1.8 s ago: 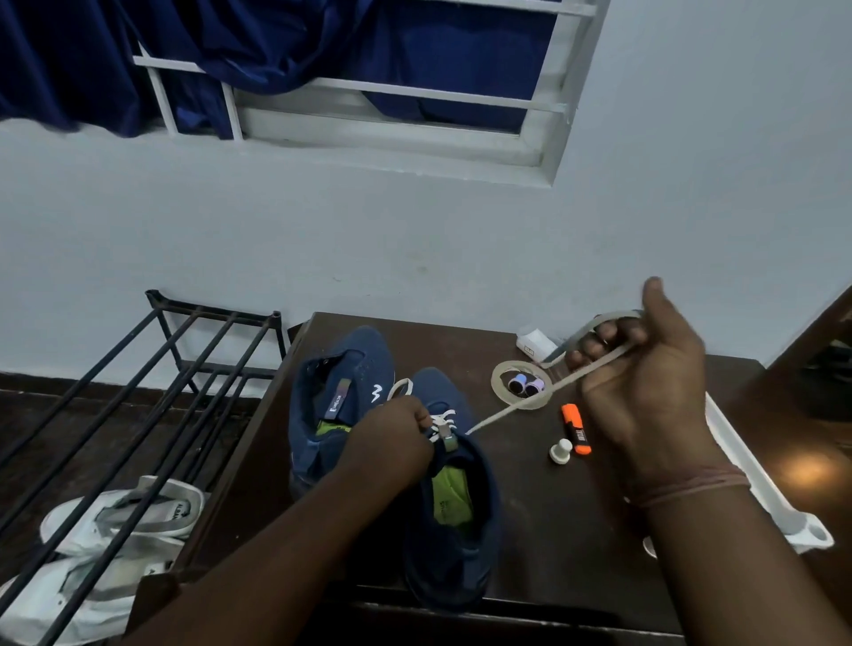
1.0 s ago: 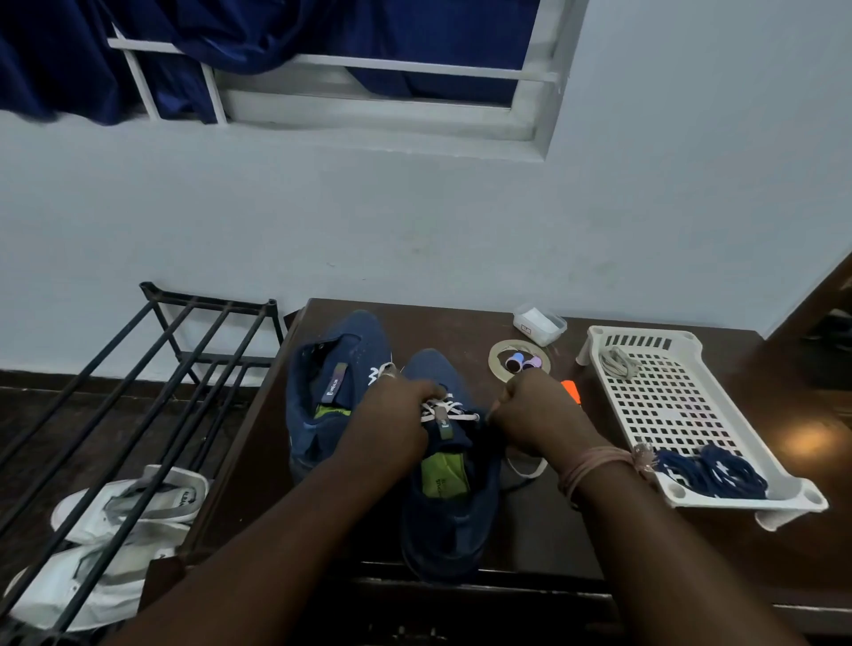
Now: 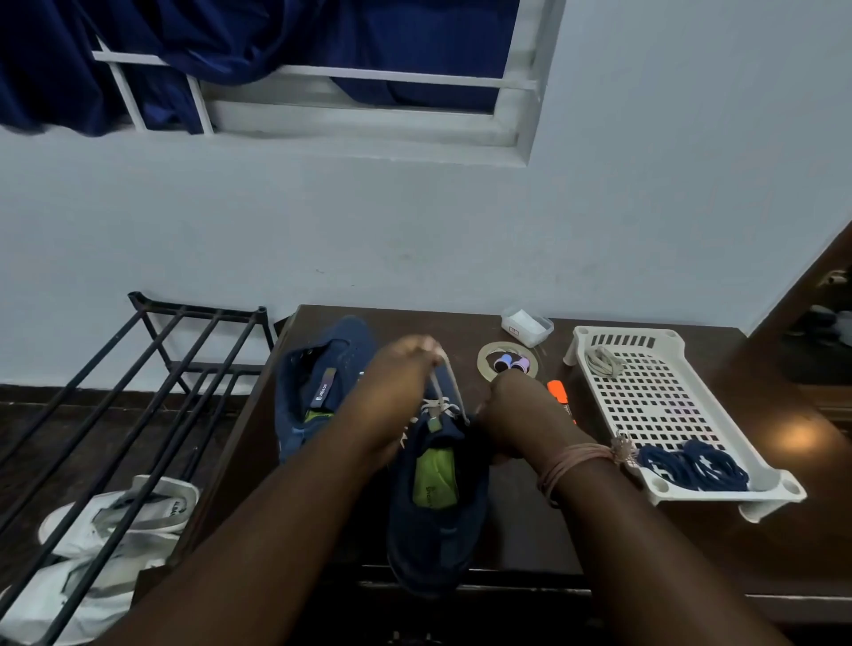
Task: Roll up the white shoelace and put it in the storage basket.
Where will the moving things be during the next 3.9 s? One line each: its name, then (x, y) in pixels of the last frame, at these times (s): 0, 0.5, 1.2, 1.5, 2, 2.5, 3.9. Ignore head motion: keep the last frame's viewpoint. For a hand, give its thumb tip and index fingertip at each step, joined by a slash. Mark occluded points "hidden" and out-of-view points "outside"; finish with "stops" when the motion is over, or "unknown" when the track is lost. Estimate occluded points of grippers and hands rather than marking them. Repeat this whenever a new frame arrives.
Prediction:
white shoelace: (441, 386) (449, 418) (427, 353) (426, 408) (421, 408) (419, 418) (448, 378)
left hand: (431, 345)/(450, 357) (447, 415)/(438, 424) (419, 298)/(436, 278) (395, 375)/(419, 350) (416, 420)/(404, 437) (399, 413)/(400, 416) (395, 422)/(409, 404)
right hand: (490, 408)/(493, 413) (484, 410)/(493, 418) (465, 411)/(477, 411) (447, 376)/(466, 386) (428, 433)/(429, 426) (451, 432)/(425, 425) (511, 265)/(501, 325)

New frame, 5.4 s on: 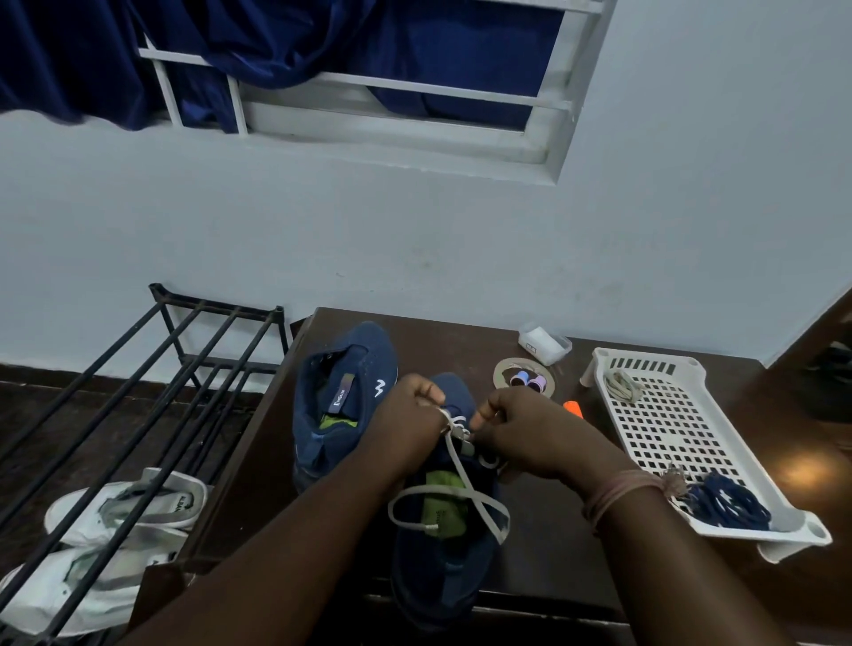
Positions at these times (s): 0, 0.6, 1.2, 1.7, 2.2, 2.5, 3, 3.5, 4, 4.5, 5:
white shoelace: (459, 469) (460, 458) (447, 459) (453, 452) (447, 466) (435, 423) (445, 457) (467, 412) (496, 406) (450, 419) (460, 427)
navy blue sneaker: (442, 506) (450, 502) (454, 503) (457, 509) (456, 507) (452, 505) (454, 509) (454, 494) (458, 498) stops
left hand: (437, 415)/(442, 402) (460, 391)/(459, 381) (416, 367)/(420, 397) (436, 356)/(448, 373) (454, 432)/(418, 443) (386, 299)/(409, 326) (434, 431)/(425, 435) (415, 428)/(414, 433) (434, 432)/(447, 415) (439, 412)/(433, 414) (454, 432)/(456, 441)
right hand: (474, 435)/(475, 434) (487, 464)/(486, 451) (494, 447)/(497, 441) (494, 451)/(496, 447) (496, 447)/(498, 443) (495, 448)/(492, 437) (453, 442)/(448, 427) (533, 326)/(535, 350) (606, 278)/(591, 329) (481, 430)/(487, 431) (496, 421)/(509, 429)

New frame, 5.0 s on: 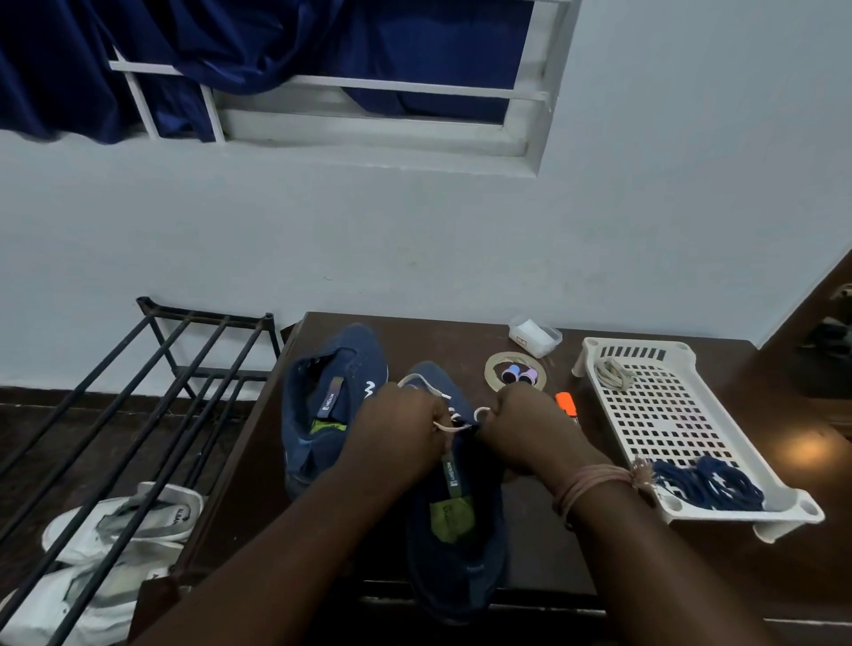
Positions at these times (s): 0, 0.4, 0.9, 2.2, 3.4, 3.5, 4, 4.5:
white shoelace: (449, 425) (436, 415) (453, 422) (452, 420) (421, 417) (424, 422) (428, 412) (456, 404)
left hand: (443, 430)/(446, 439) (443, 414)/(414, 417) (445, 427)/(437, 402) (444, 382)/(440, 407) (409, 429)/(411, 431) (409, 429)/(412, 431) (406, 428)/(405, 433) (402, 427)/(405, 430)
right hand: (485, 417)/(498, 424) (491, 427)/(500, 436) (484, 428)/(491, 425) (487, 426)/(496, 422) (439, 417)/(442, 410) (436, 427)/(443, 420) (434, 405)/(458, 391) (504, 335)/(482, 358)

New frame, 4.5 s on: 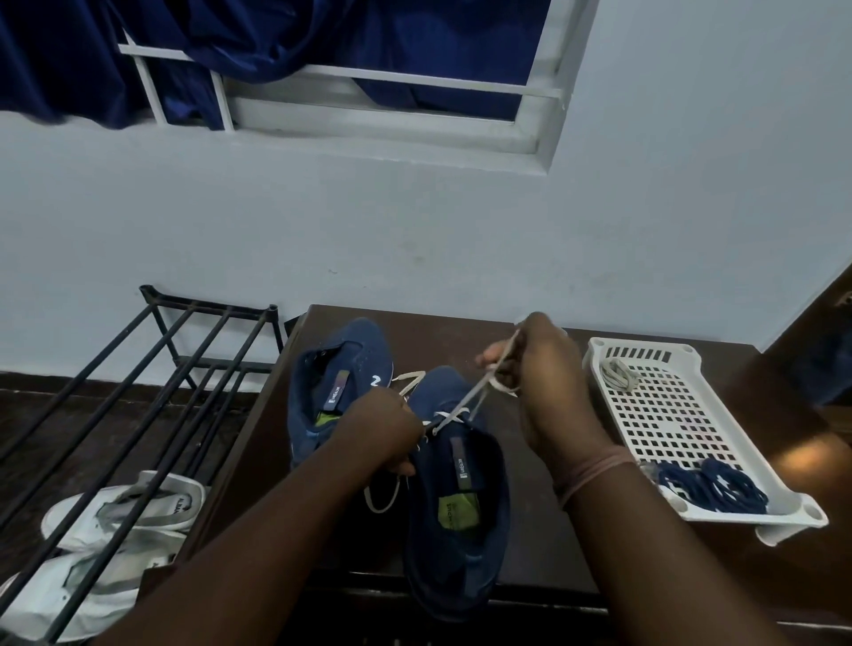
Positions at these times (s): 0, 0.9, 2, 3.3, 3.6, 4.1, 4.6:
white shoelace: (466, 400) (464, 414) (469, 416) (396, 394) (395, 409) (453, 412) (460, 396)
left hand: (409, 422)/(411, 425) (463, 420)/(465, 408) (464, 415)/(459, 417) (321, 261)/(339, 267) (391, 346)/(400, 348) (410, 412)/(408, 424) (413, 414)/(411, 425)
right hand: (515, 332)/(493, 354) (474, 413)/(488, 398) (491, 413)/(502, 416) (494, 415)/(497, 413) (460, 429)/(453, 408) (527, 387)/(535, 369) (515, 341)/(496, 356)

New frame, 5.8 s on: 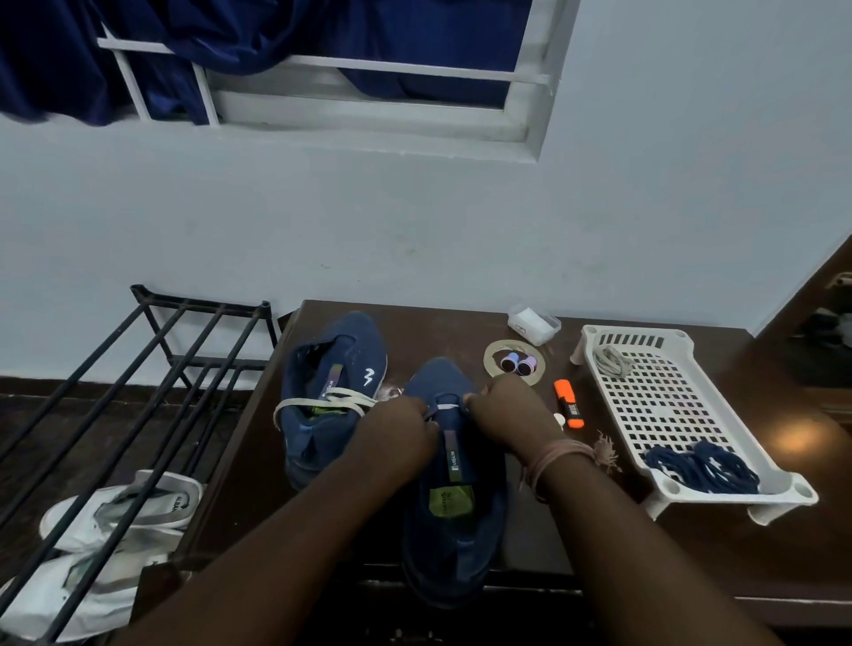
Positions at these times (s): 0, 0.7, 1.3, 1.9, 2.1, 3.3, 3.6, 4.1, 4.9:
white shoelace: (349, 400) (354, 398) (340, 405) (496, 357) (491, 383) (551, 312) (528, 351) (502, 362) (518, 486)
navy blue sneaker: (453, 486) (453, 486) (454, 487) (454, 485) (453, 486) (456, 469) stops
left hand: (428, 419)/(419, 433) (423, 421)/(417, 429) (425, 421)/(422, 428) (422, 423)/(417, 432) (422, 422)/(418, 432) (419, 404)/(413, 419) (437, 361)/(458, 325) (462, 374)/(474, 408) (428, 400)/(463, 401)
right hand: (474, 399)/(479, 407) (469, 381)/(476, 398) (464, 390)/(485, 410) (481, 356)/(501, 377) (470, 397)/(479, 410) (521, 292)/(504, 309) (507, 336)/(489, 361) (498, 358)/(499, 386) (449, 386)/(437, 366)

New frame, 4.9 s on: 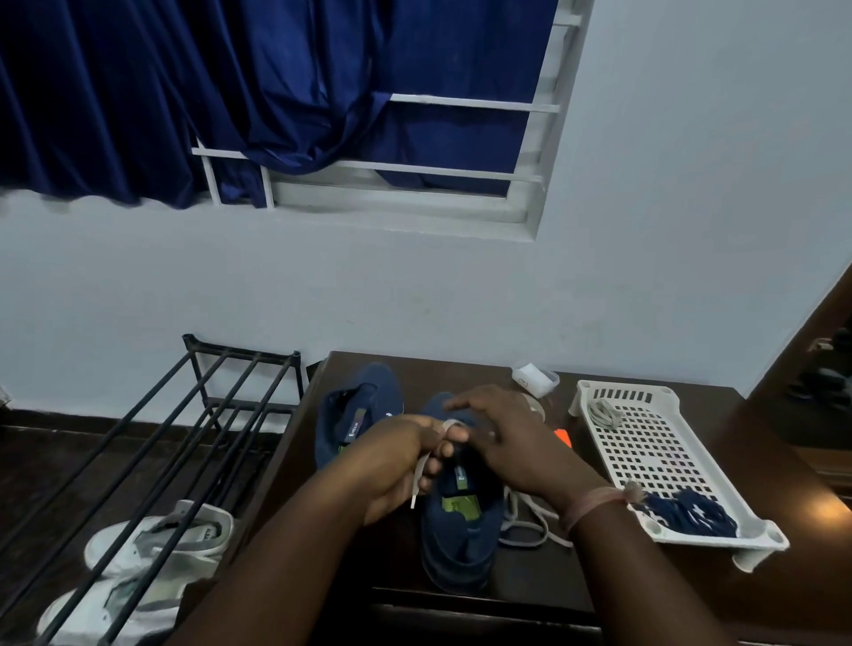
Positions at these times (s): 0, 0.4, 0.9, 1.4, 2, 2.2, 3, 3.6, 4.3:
white shoelace: (513, 513) (501, 485) (395, 408) (455, 414) (443, 416) (447, 426) (450, 415) (442, 423) (445, 424)
left hand: (440, 438)/(468, 439) (456, 456)/(480, 451) (393, 374)/(399, 348) (444, 419)/(476, 416) (434, 417)/(449, 432) (443, 411)/(468, 430) (451, 395)/(475, 416) (443, 408)/(460, 429) (443, 413)/(460, 431)
right hand: (457, 428)/(447, 411) (482, 396)/(475, 412) (407, 430)/(405, 443) (480, 390)/(466, 396) (449, 403)/(450, 413) (477, 389)/(468, 398) (480, 391)/(472, 398) (463, 398)/(460, 406) (461, 392)/(452, 397)

